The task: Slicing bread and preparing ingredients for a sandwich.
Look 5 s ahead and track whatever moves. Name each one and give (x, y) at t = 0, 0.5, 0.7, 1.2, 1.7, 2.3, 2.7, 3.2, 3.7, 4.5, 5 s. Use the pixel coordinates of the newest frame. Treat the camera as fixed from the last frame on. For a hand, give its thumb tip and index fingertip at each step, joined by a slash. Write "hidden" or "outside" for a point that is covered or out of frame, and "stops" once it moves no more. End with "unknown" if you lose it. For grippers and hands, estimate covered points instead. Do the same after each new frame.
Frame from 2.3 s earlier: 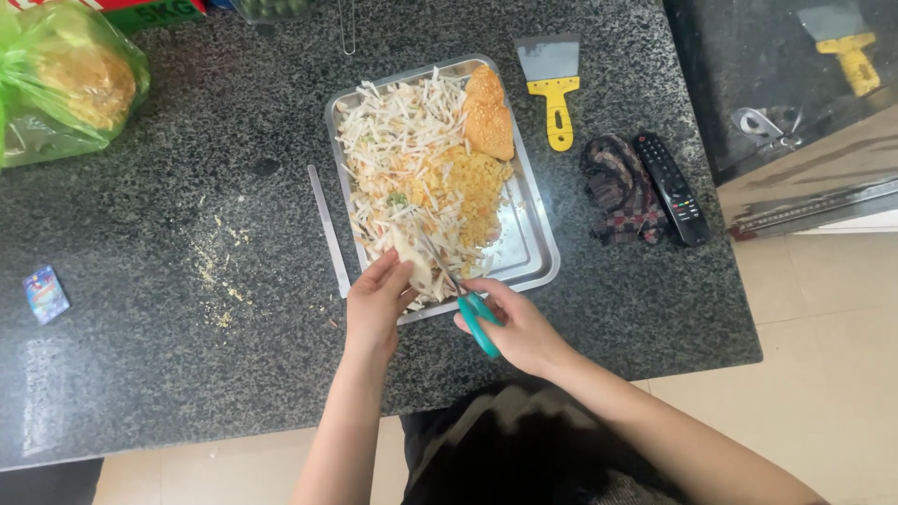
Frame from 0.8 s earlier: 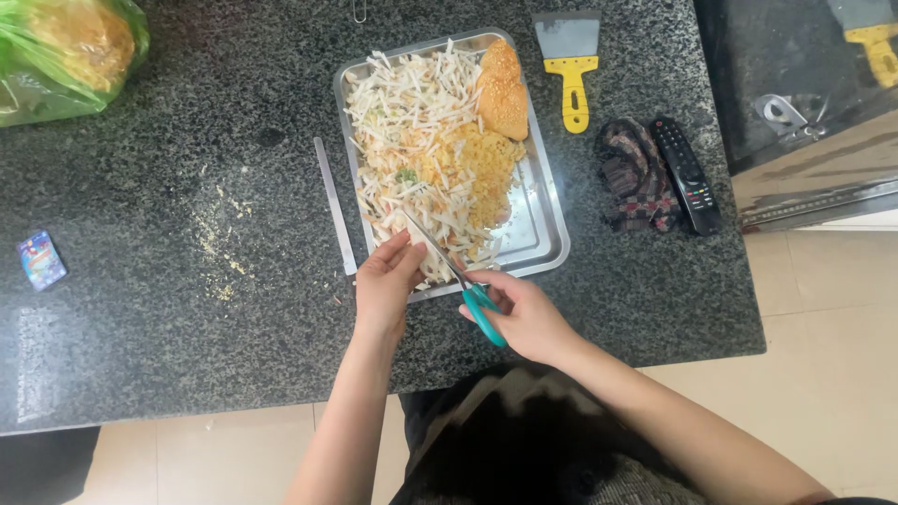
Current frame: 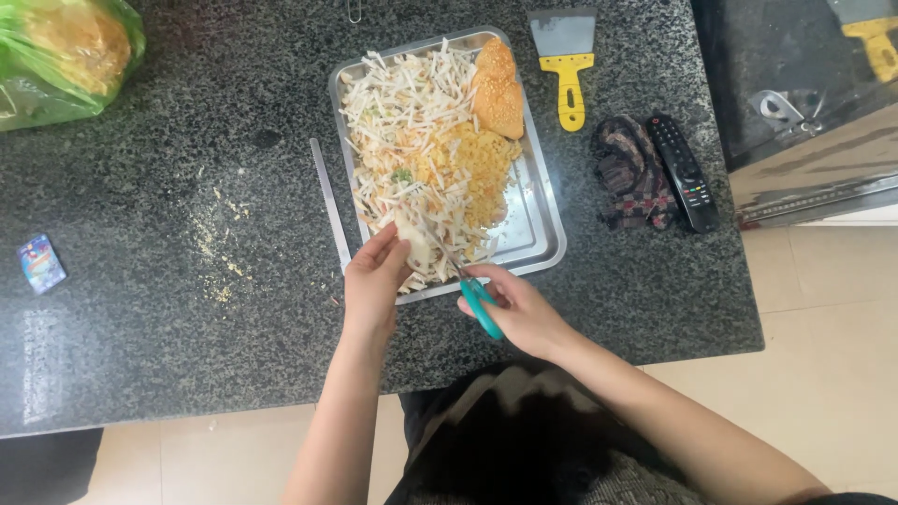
thin white bread slice: (415, 244) (416, 253) (418, 251) (415, 249) (413, 245) (401, 236) (405, 236) (398, 241) (396, 229) (403, 237) (401, 235)
right hand: (459, 304)/(464, 272) (462, 312)/(461, 281) (462, 314)/(460, 282) (465, 298)/(470, 268) (458, 314)/(456, 279) stops

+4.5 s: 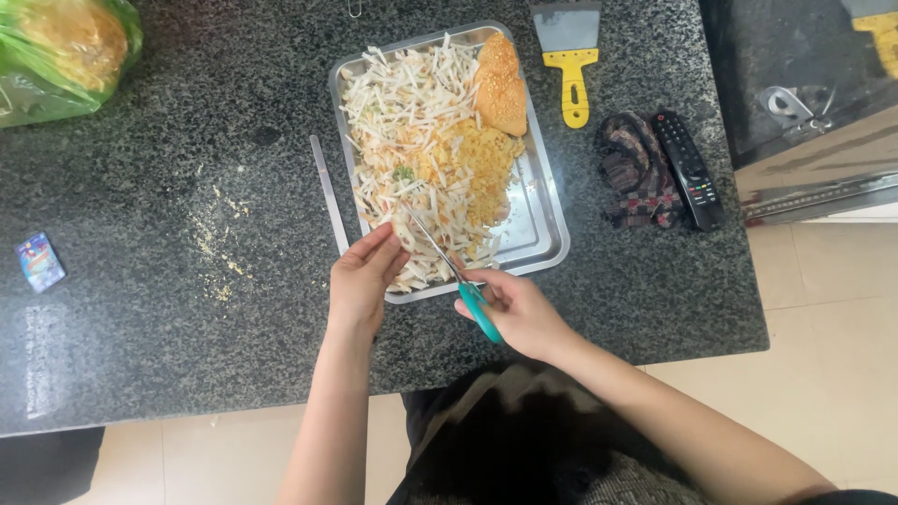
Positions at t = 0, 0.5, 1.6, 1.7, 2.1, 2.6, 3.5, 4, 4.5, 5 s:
teal-handled scissors: (463, 285) (460, 289) (457, 290) (457, 291) (466, 276) (506, 262) (482, 265) (519, 253) (509, 271) (491, 292)
left hand: (397, 239)/(388, 227) (402, 241)/(391, 229) (395, 235)/(385, 227) (395, 235)/(384, 228) (398, 228)/(382, 212) (368, 268)/(364, 258) (448, 273)/(428, 231) (407, 264)/(396, 244) (408, 237)/(400, 233) (382, 233)/(374, 221)
right hand: (460, 310)/(463, 277) (459, 312)/(458, 278) (456, 323)/(454, 284) (462, 319)/(455, 283) (465, 300)/(463, 264) (498, 283)/(504, 255) (474, 283)/(486, 257) (505, 271)/(515, 255) (500, 291)/(507, 268) (489, 317)/(490, 286)

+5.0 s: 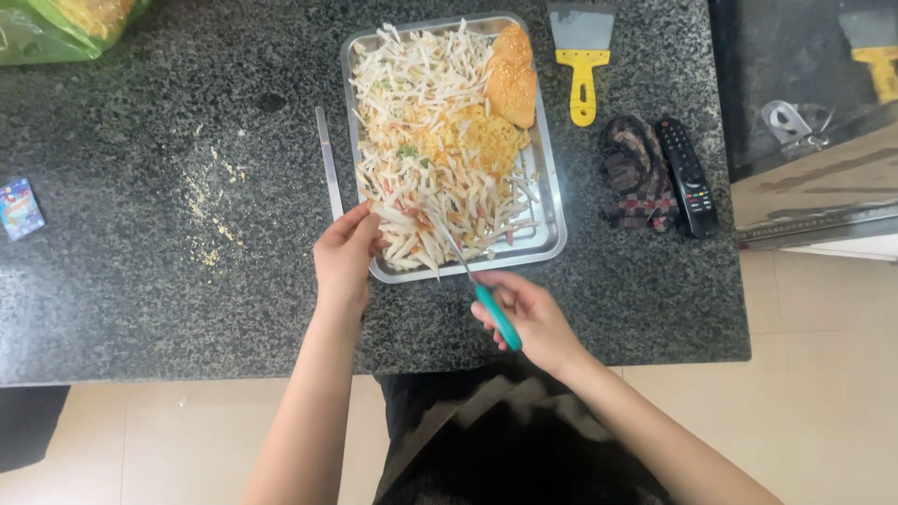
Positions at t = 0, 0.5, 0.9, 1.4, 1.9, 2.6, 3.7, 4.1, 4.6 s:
teal-handled scissors: (477, 286) (477, 294) (474, 292) (515, 241) (564, 210) (583, 205) (654, 140) (651, 137) (622, 157)
small white bread strip: (390, 215) (409, 226) (405, 224) hidden hidden hidden hidden hidden hidden
left hand: (375, 219)/(368, 207) (401, 229)/(395, 223) (400, 228)/(392, 222) (388, 225)/(384, 208) (432, 285)/(423, 282) (428, 238)/(431, 228) (522, 63)/(477, 39) (517, 74)/(499, 30) (507, 114)/(525, 34)
right hand: (472, 310)/(476, 281) (465, 316)/(458, 288) (461, 319)/(458, 288) (495, 264)/(503, 242) (541, 230)/(550, 223) (560, 246)/(573, 223) (575, 224)/(609, 193) (576, 222)/(606, 194) (569, 220)/(595, 196)

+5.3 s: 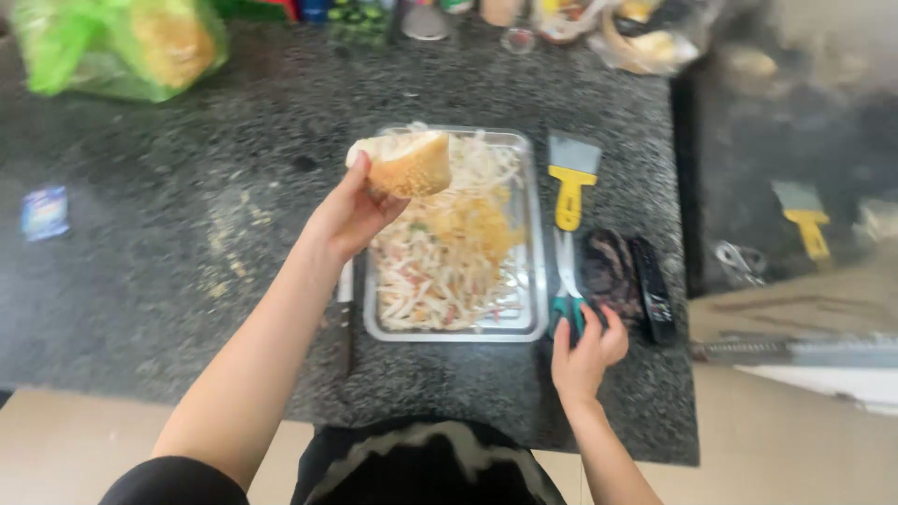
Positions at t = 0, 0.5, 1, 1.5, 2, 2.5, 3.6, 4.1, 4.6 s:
teal-handled scissors: (568, 293) (492, 285) stops
sesame bread roll piece: (404, 163) (196, 268) (175, 283) (159, 278) (112, 279) (129, 288) (212, 290) (217, 307) (228, 310)
long bread knife: (345, 292) (374, 285) (367, 277) (293, 310) (254, 350) (310, 283) (368, 265) (384, 291) (416, 287)
metal tray of shredded food: (453, 234) (453, 234) (453, 234) (453, 234) (453, 234) (453, 234) (453, 234) (528, 216) (535, 205)
bread crumbs and sesame seeds: (232, 243) (232, 243) (232, 243) (232, 243) (232, 243) (314, 229) (353, 214) (368, 209) (368, 209)
left hand: (359, 150)/(382, 166) (139, 252)/(174, 265) (121, 252)/(175, 270) (101, 249)/(161, 262) (41, 253)/(116, 262) (61, 262)/(131, 273) (164, 252)/(217, 271) (174, 271)/(220, 287) (189, 270)/(232, 287)
right hand: (559, 321)/(578, 307) (365, 343)/(381, 311) (384, 312)/(397, 301) (340, 338)/(339, 327) (291, 366)/(291, 361) (342, 304)/(338, 300) (409, 284)/(402, 286) (432, 306)/(427, 305) (436, 336)/(437, 328)

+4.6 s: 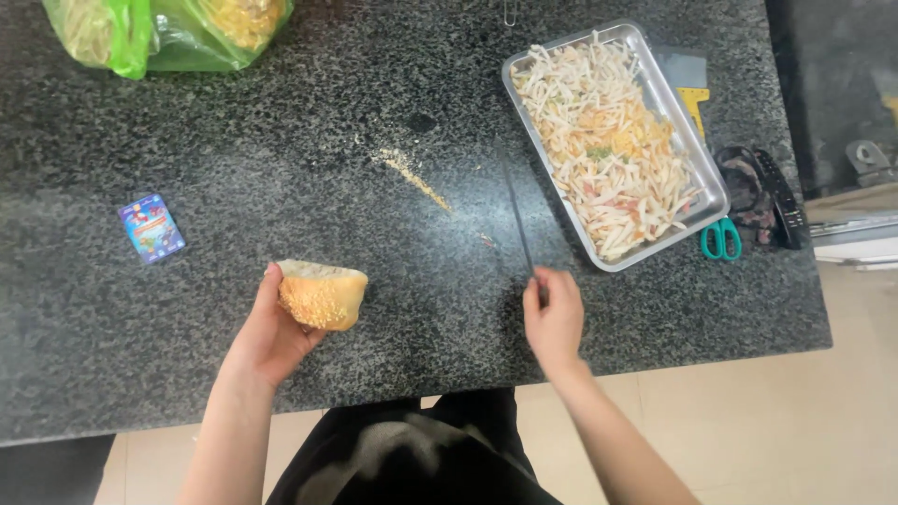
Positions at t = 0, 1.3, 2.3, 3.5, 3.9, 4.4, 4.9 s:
sesame bread roll piece: (321, 296) (261, 311) (261, 286) (384, 227) stops
long bread knife: (523, 238) (316, 210) (340, 234) (465, 211) (466, 219) (536, 294) (512, 265)
left hand: (266, 261)/(306, 272) (195, 281)/(246, 283) (197, 239)/(249, 252) (441, 232)/(439, 235) (459, 202)/(452, 214) (404, 166)/(420, 159) (440, 159)/(435, 155)
right hand: (532, 282)/(532, 276) (332, 248)/(329, 240) (377, 266)/(373, 258) (479, 233)/(474, 223) (489, 250)/(489, 228) (524, 332)/(538, 297) (525, 295)/(516, 276)

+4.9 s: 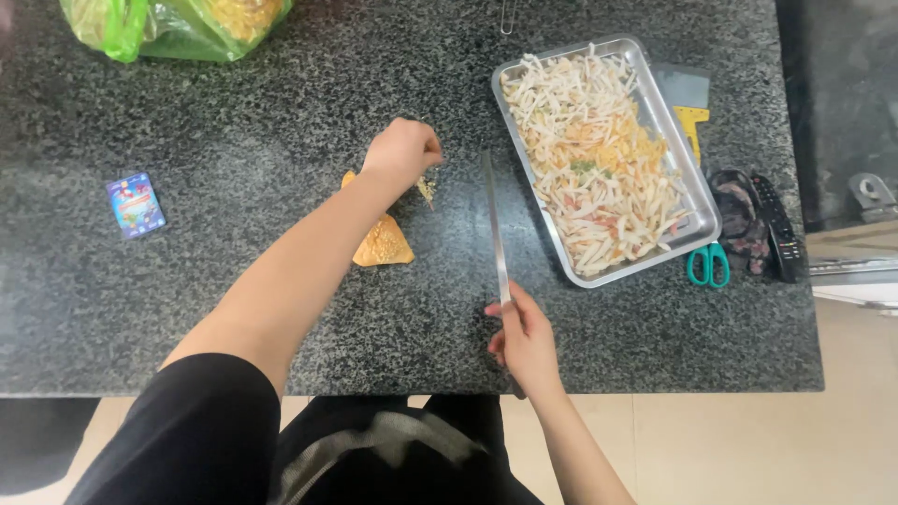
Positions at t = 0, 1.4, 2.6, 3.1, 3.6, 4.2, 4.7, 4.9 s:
sesame bread roll piece: (379, 234) (372, 232) (361, 230) (368, 233) stops
long bread knife: (501, 274) (431, 297) (375, 227) (423, 297) (384, 245) (393, 256) (397, 262) (415, 289)
left hand: (437, 161)/(433, 157) (372, 232)/(364, 223) (366, 237)/(362, 225) (366, 234)/(360, 224) stops
right hand: (511, 305)/(505, 285) (456, 342)/(452, 317) (400, 267)/(395, 246) (446, 339)/(441, 314) (407, 287)/(405, 265) (414, 297)/(414, 269) (419, 303)/(416, 277) (438, 334)/(436, 307)

